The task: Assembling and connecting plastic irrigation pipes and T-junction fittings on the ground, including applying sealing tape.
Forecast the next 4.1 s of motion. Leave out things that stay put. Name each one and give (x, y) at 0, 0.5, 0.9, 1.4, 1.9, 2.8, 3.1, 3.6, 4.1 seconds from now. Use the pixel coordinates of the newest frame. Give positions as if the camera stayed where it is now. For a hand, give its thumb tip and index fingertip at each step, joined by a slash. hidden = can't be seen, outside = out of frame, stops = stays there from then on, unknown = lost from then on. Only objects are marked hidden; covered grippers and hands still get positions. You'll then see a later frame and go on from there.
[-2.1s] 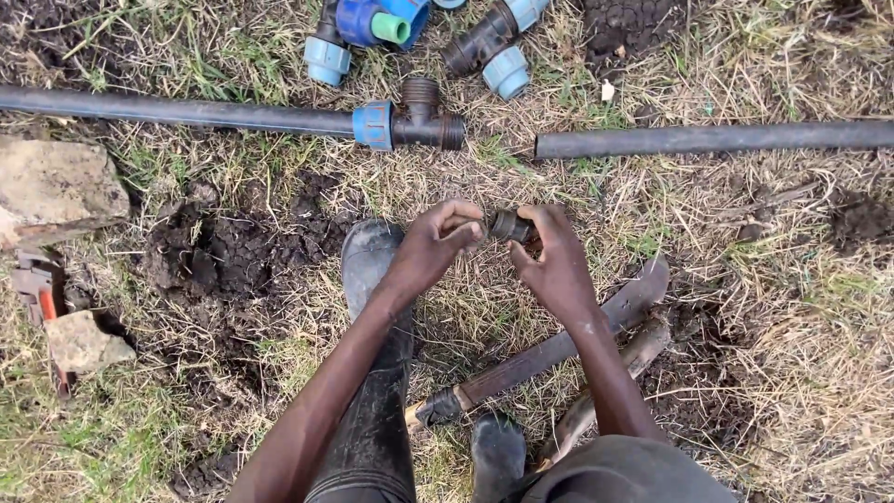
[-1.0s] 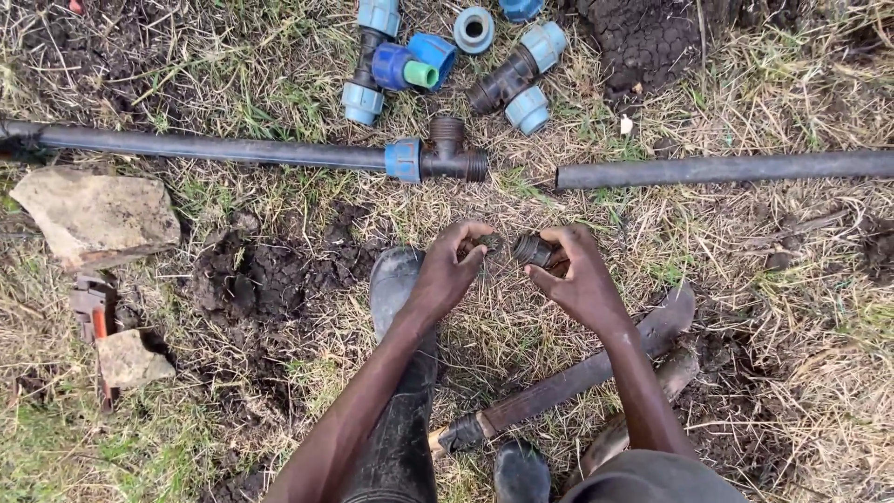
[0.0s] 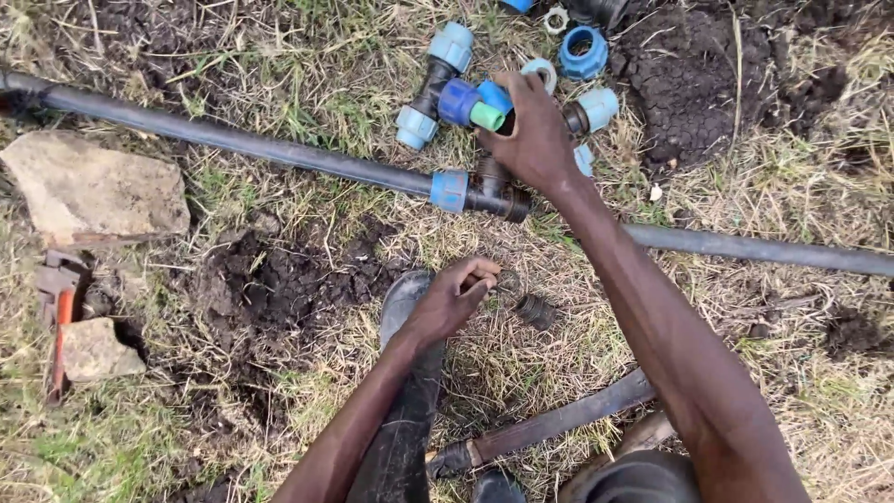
blue compression nut: (583, 52) (583, 52) (583, 52) (583, 52) (583, 52) (612, 55) (620, 72) (486, 168) (475, 169)
black tee with grey nut: (598, 8) (598, 8) (652, 1) outside outside (580, 32) stops
large blue threaded cap: (493, 99) (515, 100) stops
left hand: (493, 278)/(500, 272) (493, 282)/(501, 274) (489, 281)/(498, 275) (492, 282)/(500, 273) (493, 281)/(501, 274) (490, 279)/(500, 271) (494, 276)/(500, 264) (439, 242)/(445, 230) (456, 227)/(462, 214)
right hand: (475, 134)/(492, 86) (561, 55)/(586, 33) outside outside outside/(633, 10) (637, 65)/(633, 41) (660, 58)/(652, 50) (477, 188)/(482, 143) (459, 179)/(467, 145)

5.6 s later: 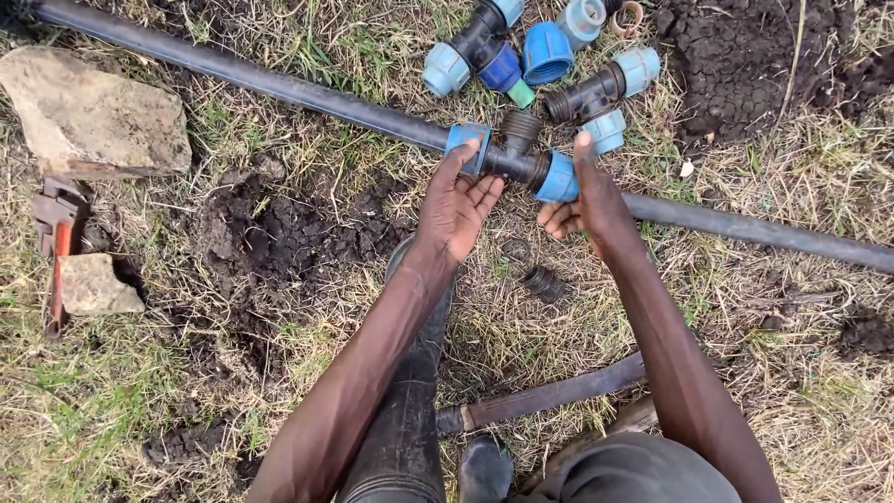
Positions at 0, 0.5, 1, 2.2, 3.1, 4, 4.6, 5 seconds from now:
blue compression nut: (559, 177) (559, 180) (556, 176) (564, 178) (572, 251) (490, 270) (483, 269) (495, 256)
whitish split grip ring: (627, 18) (627, 18) (627, 18) hidden hidden hidden hidden (670, 46)
left hand: (469, 148)/(465, 150) (469, 148)/(466, 154) (469, 148)/(467, 152) (473, 149)/(469, 152) (519, 209)/(509, 200) (501, 263)/(498, 246) (495, 265)/(494, 249) (485, 253)/(494, 231)
right hand: (590, 135)/(536, 189) (625, 162)/(589, 166) (598, 168)/(561, 174) (561, 174)/(572, 149) (594, 255)/(594, 226) (602, 226)/(602, 217) (626, 27)/(624, 18) (689, 39)/(711, 34)

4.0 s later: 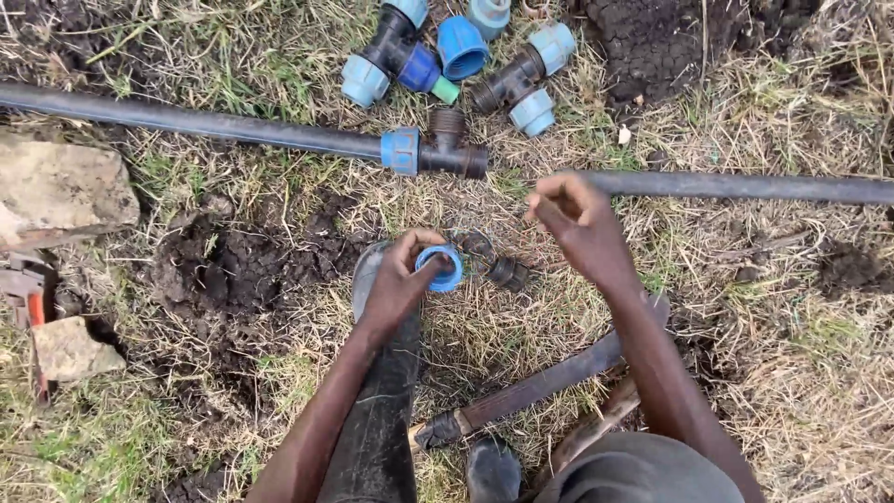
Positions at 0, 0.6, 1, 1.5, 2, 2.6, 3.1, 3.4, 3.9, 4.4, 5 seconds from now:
blue compression nut: (439, 268) (430, 268) (441, 253) (452, 252) (459, 253) (458, 254) (456, 258) (455, 257) (461, 257) (453, 263) (457, 263)
whitish split grip ring: hidden hidden (540, 19) (472, 243) (456, 253) (481, 251) (458, 261) stops
left hand: (447, 260)/(443, 243) (437, 263)/(440, 247) (428, 252)/(436, 229) (439, 250)/(441, 229) (446, 248)/(449, 231) (444, 246)/(449, 231) (448, 251)/(449, 230) (441, 248)/(449, 230) (443, 250)/(449, 230) (446, 265)/(454, 233) (445, 267)/(455, 236)
right hand: (532, 205)/(536, 197) (533, 9)/(527, 0) (562, 8)/outside (477, 252)/(498, 234) (464, 271)/(461, 262) (495, 249)/(498, 240) (461, 258)/(470, 251) (455, 250)/(465, 243) (469, 254)/(470, 238) (465, 260)/(465, 245) (467, 259)/(467, 246)

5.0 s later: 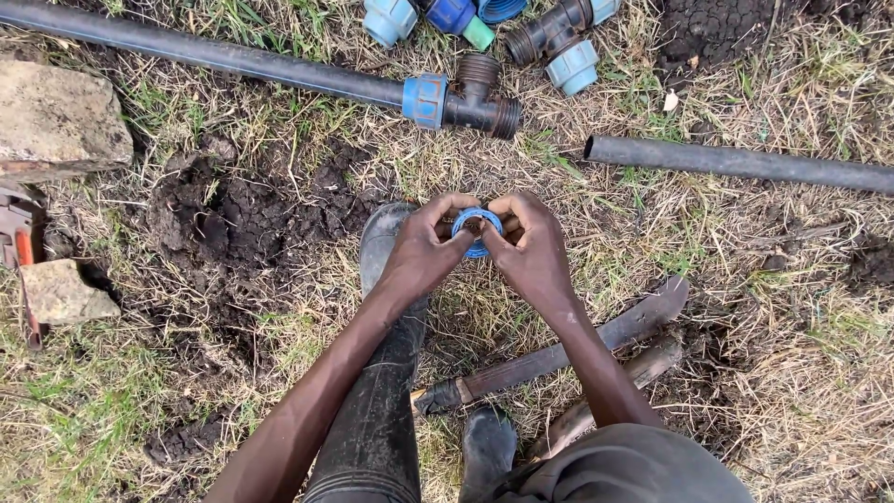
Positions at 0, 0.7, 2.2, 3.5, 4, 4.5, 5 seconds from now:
thin black rubber O-ring: (496, 217) (496, 217) (496, 217) (496, 217) (496, 217) (529, 196) (572, 169)
blue compression nut: (476, 232) (473, 225) (479, 209) (455, 209) (474, 243) (483, 234) (510, 234)
whitish split grip ring: (475, 226) (471, 221) (475, 209) (461, 209) (478, 243) (487, 232) (515, 231)
open-ended black pipe: (740, 162) (740, 162) (726, 156) (661, 144) (700, 168) stops
left hand: (464, 235)/(476, 203) (464, 235)/(477, 194) (466, 224)/(456, 189) (458, 219)/(460, 192) (480, 241)/(488, 217) (494, 231)/(502, 214) (527, 229)/(533, 214)
right hand: (487, 228)/(488, 214) (486, 232)/(486, 205) (550, 163)/(549, 127) (533, 131)/(533, 114) (553, 199)/(549, 179) (520, 222)/(510, 209) (582, 166)/(586, 160)

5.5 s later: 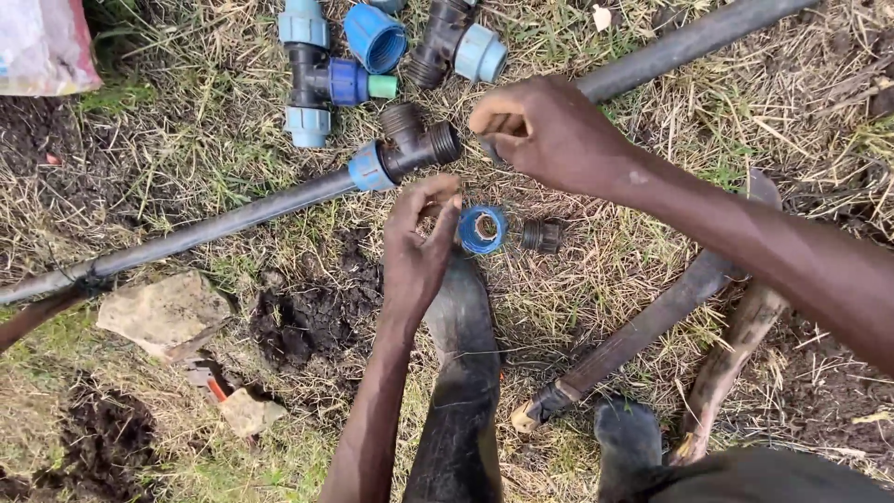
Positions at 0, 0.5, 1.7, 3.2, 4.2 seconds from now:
black pipe with attached tee and blue nut: (370, 168) (361, 171) (418, 171) (415, 168) (413, 150)
left hand: (455, 206)/(457, 183) (456, 171)/(444, 118) (495, 187)/(498, 134) (485, 184)/(485, 138) (480, 171)/(483, 122)
right hand: (491, 142)/(477, 144) (465, 136)/(454, 135) (471, 163)/(460, 152) (489, 139)/(461, 134) (489, 118)/(445, 129)

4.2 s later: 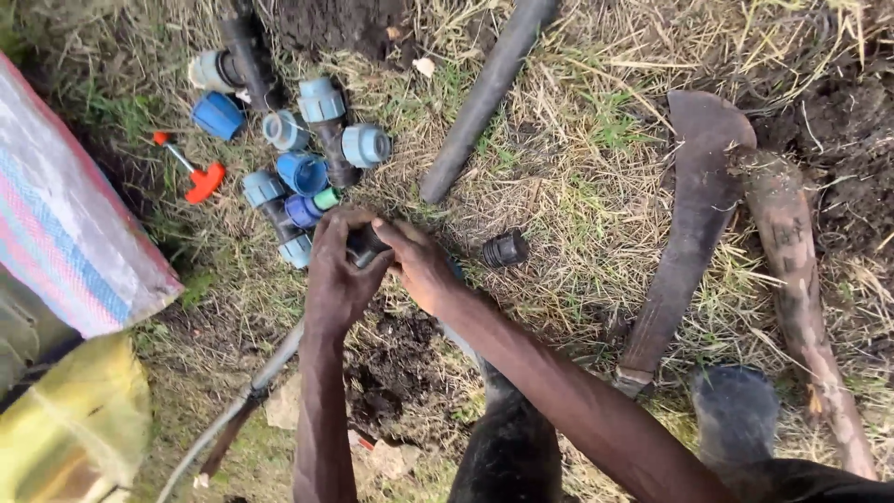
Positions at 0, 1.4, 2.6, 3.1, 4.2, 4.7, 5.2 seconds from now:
left hand: (389, 255)/(373, 219) (395, 254)/(374, 199) (397, 252)/(376, 214) (400, 254)/(378, 216) (390, 251)/(369, 220) (395, 253)/(370, 219) (399, 259)/(376, 222)
right hand: (372, 216)/(372, 224) (372, 224)/(377, 225) (385, 236)/(371, 222) (379, 235)/(368, 226) (368, 225)/(363, 223) (375, 224)/(374, 223) (408, 216)/(394, 221)

